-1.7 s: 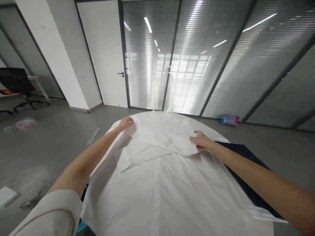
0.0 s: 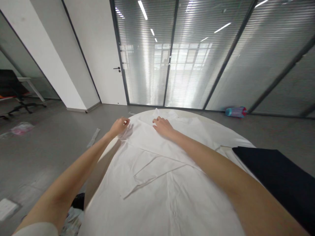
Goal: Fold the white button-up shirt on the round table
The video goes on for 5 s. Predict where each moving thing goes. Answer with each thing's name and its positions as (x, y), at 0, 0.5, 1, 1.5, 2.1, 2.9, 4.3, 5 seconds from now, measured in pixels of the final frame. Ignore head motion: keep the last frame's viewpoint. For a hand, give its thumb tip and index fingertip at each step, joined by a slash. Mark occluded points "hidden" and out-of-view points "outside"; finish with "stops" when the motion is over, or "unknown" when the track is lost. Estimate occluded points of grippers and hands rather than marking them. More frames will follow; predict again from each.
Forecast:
white button-up shirt: (166, 165) (167, 165) (168, 167) (167, 167) (166, 168) (167, 172) stops
left hand: (129, 121)/(130, 123) (139, 119)/(135, 121) (139, 124)/(138, 119) (125, 139)/(131, 132) (122, 138)/(123, 135) (121, 139)/(124, 137) (208, 183)/(211, 182) (209, 183)/(214, 185)
right hand: (154, 126)/(153, 124) (212, 176)/(203, 168) (226, 181)/(214, 179) (225, 182)/(217, 183) (220, 173)/(211, 166) (219, 182)/(218, 184) (201, 153)/(199, 150) (205, 150)/(204, 148)

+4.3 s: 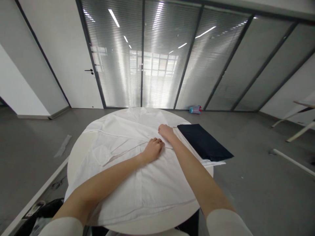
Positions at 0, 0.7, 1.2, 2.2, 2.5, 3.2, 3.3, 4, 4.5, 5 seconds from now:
left hand: (162, 148)/(164, 147) (163, 147)/(166, 149) (165, 147)/(165, 146) (122, 125)/(120, 120) (122, 125)/(120, 120) (146, 130)/(146, 124) (147, 132)/(146, 126) unknown
right hand: (160, 133)/(160, 131) (162, 130)/(163, 130) (168, 132)/(168, 133) (139, 135)/(142, 129) (147, 139)/(154, 132) (143, 135)/(149, 129) (145, 137)/(151, 131) (156, 142)/(163, 134) stops

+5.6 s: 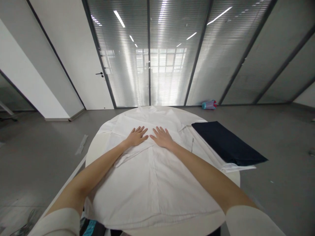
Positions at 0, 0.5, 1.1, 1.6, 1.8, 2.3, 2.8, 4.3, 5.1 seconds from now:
right hand: (150, 135)/(153, 129) (161, 138)/(166, 131) (174, 144)/(181, 136) (148, 133)/(153, 127) (154, 136)/(159, 129) (167, 143)/(174, 134) (163, 137)/(169, 128) (165, 116)/(171, 112) (159, 111)/(159, 108)

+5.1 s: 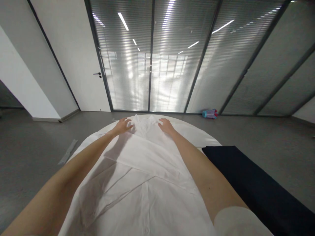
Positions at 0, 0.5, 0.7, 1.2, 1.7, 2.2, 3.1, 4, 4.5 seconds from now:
left hand: (133, 126)/(132, 122) (141, 120)/(139, 120) (140, 119)/(136, 112) (134, 123)/(136, 123) (130, 130)/(134, 130) (142, 131)/(142, 125) (142, 130)/(141, 124) (144, 127)/(143, 121) (132, 127)/(127, 119)
right hand: (159, 124)/(158, 120) (151, 118)/(153, 121) unknown

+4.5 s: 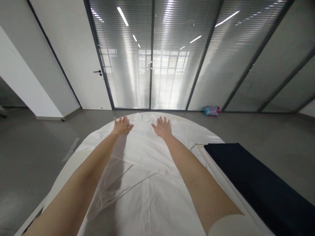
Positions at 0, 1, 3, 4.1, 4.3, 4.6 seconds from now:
white button-up shirt: (146, 174) (146, 173) (147, 174) (148, 175) (147, 173) (146, 190)
left hand: (133, 125)/(128, 117) (136, 125)/(135, 122) (112, 122)/(109, 122) unknown
right hand: (152, 124)/(158, 119) (156, 125)/(159, 119) (180, 122)/(179, 121) (181, 121)/(179, 118) unknown

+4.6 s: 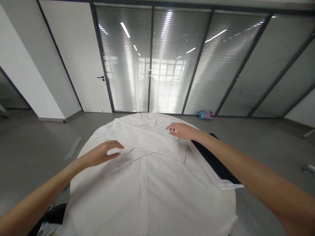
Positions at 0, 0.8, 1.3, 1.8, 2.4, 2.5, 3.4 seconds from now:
white button-up shirt: (145, 160) (145, 170) (144, 171) (144, 171) (142, 175) (143, 177) (142, 174)
left hand: (119, 154)/(124, 150) (57, 231)/(73, 217) (49, 231)/(60, 219) (53, 211)/(58, 203) (41, 210)/(43, 203) (37, 211)/(39, 204) (42, 223)/(45, 219)
right hand: (170, 133)/(166, 130) (234, 225)/(215, 209) (232, 224)/(218, 212) (229, 219)/(219, 211) (239, 210)/(229, 201) (242, 210)/(231, 202) (227, 223)/(220, 218)

